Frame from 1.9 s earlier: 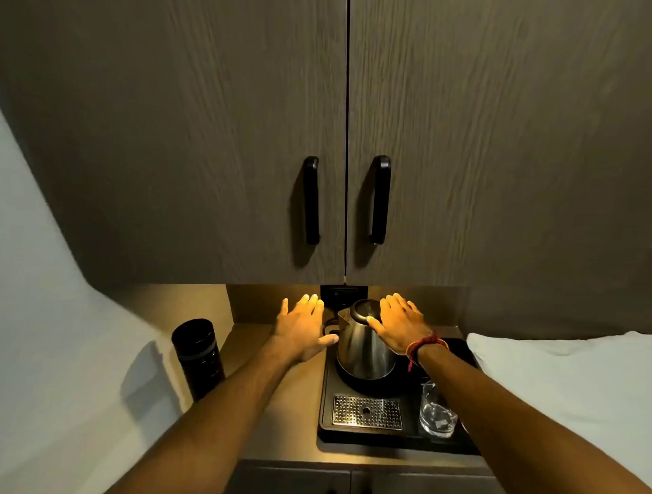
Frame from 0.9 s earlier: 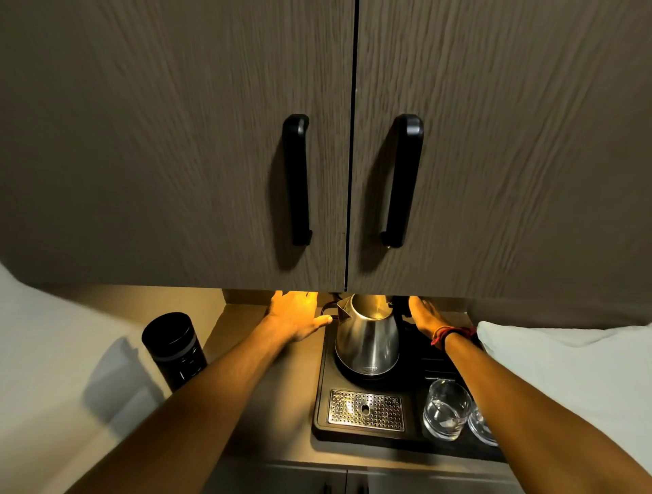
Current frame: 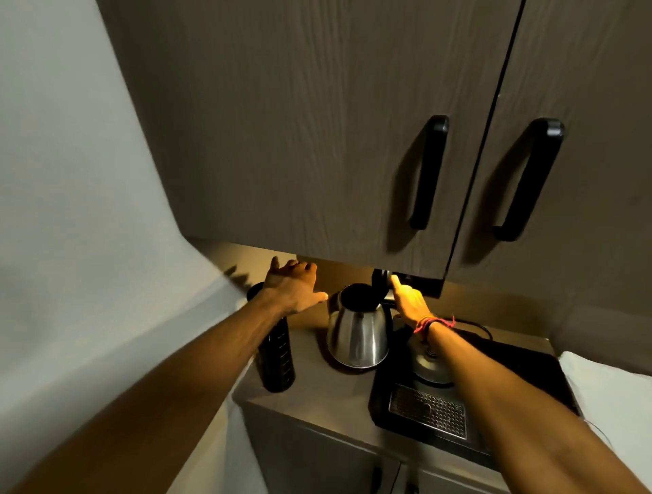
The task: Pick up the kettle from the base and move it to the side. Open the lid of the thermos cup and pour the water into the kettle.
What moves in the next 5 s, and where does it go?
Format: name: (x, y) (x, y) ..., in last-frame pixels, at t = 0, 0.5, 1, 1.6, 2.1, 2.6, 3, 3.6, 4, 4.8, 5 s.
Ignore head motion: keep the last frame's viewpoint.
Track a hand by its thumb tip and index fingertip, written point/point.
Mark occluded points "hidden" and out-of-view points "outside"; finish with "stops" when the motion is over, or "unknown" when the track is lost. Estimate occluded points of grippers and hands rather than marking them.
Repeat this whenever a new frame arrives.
stainless steel electric kettle: (359, 328) (329, 344) stops
black thermos cup: (273, 346) (273, 346) (273, 346) (273, 346) (273, 346) (272, 344) (282, 335) (271, 322) (267, 320) (263, 324) (269, 325)
round black thermos lid: (257, 292) (270, 296) (271, 293) (334, 405) stops
left hand: (323, 297)/(308, 268) (275, 316)/(271, 284) (281, 305)/(269, 278) (337, 422)/(335, 385) (314, 322)/(299, 290) (292, 341)/(267, 314) (306, 343)/(287, 307) (302, 336)/(291, 295) (298, 332)/(288, 292) (296, 336)/(287, 295) (305, 338)/(292, 297)
right hand: (405, 301)/(399, 306) (357, 305)/(356, 308) (357, 299)/(367, 282) (360, 310)/(364, 292) (360, 317)/(360, 296) (361, 325)/(357, 296) (357, 312)/(361, 296) stops

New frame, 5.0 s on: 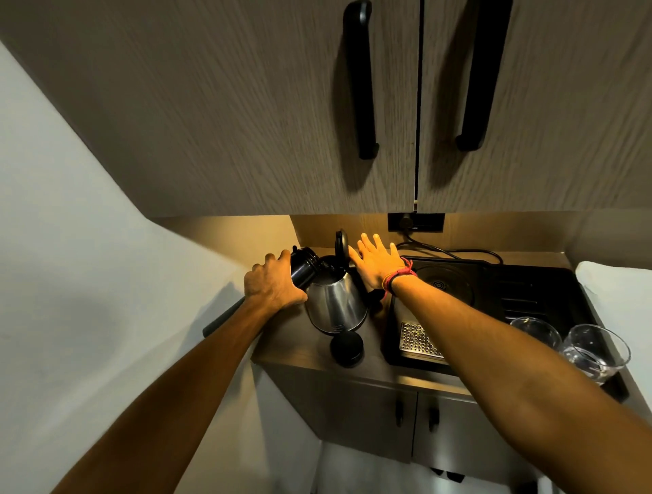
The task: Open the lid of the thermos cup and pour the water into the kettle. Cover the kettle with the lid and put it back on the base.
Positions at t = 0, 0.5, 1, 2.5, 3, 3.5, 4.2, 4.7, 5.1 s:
stainless steel electric kettle: (335, 298) (335, 298) (335, 298) (335, 298) (335, 298) (335, 298) (342, 294) (410, 258) (451, 269)
black thermos cup: (266, 290) (278, 300) (267, 304) stops
round black thermos lid: (346, 347) (346, 347) (346, 347) (311, 309) (244, 265) stops
left hand: (304, 296)/(285, 259) (296, 290)/(265, 270) (275, 278)/(228, 259) (295, 372)/(286, 359) (265, 340)/(252, 331) (315, 352)/(309, 335) (351, 295)/(320, 261) (429, 259)/(391, 226) (474, 268)/(434, 226)
right hand: (354, 258)/(358, 243) (349, 258)/(348, 237) (322, 264)/(329, 248) (298, 324)/(298, 295) (235, 285)/(228, 257) (302, 279)/(309, 249) (370, 273)/(369, 261) (454, 239)/(447, 234) (502, 251)/(494, 237)

